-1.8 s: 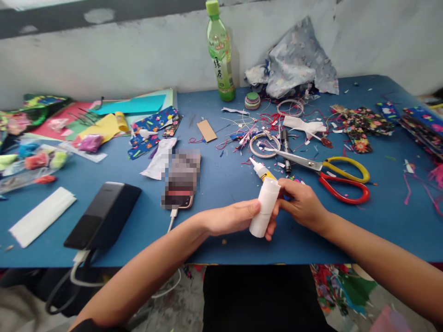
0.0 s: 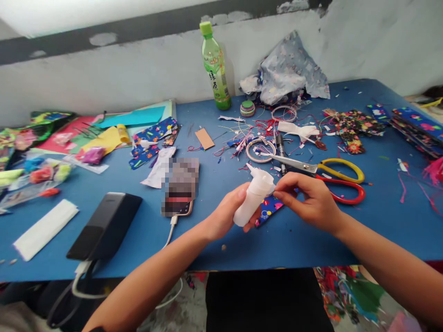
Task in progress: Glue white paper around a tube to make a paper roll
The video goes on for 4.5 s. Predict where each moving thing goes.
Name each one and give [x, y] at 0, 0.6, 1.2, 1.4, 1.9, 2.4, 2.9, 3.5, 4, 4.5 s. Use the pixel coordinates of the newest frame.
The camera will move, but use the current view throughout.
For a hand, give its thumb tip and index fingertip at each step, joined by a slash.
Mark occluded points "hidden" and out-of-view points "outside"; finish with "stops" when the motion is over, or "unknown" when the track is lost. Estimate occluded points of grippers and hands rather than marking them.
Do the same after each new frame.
white paper-wrapped tube: [253, 199] [251, 195] [249, 194] [247, 193] [254, 198] [256, 198] [255, 200] [255, 198] [255, 197] [259, 203]
left hand: [246, 186]/[264, 198] [242, 188]/[258, 190] [240, 186]/[256, 191] [241, 181]/[252, 196] [250, 188]/[258, 200] [256, 195]/[264, 195] [257, 193]/[267, 188] [255, 191]/[263, 186] [258, 192]/[264, 187] [260, 197]/[270, 193]
right hand: [275, 193]/[276, 194] [270, 196]/[272, 197] [271, 196]/[271, 197] [271, 195]/[270, 197] [265, 205]/[264, 201] [264, 204]/[268, 192] [264, 196]/[268, 196] [262, 197]/[264, 195] [260, 198]/[258, 197] [263, 203]/[253, 204]

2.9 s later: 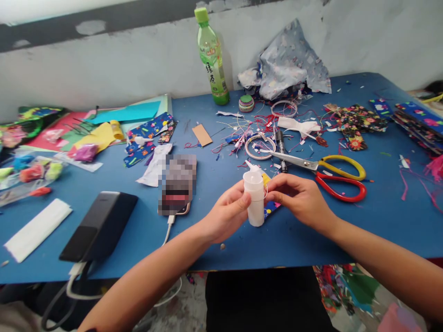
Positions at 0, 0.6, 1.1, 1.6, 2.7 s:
left hand: [256, 191]/[268, 187] [255, 190]/[263, 184] [258, 191]/[264, 186] [260, 196]/[270, 191] [266, 196]/[270, 205]
right hand: [264, 195]/[268, 194] [262, 195]/[264, 193] [260, 196]/[257, 196] [263, 202]/[253, 203] [266, 192]/[251, 194]

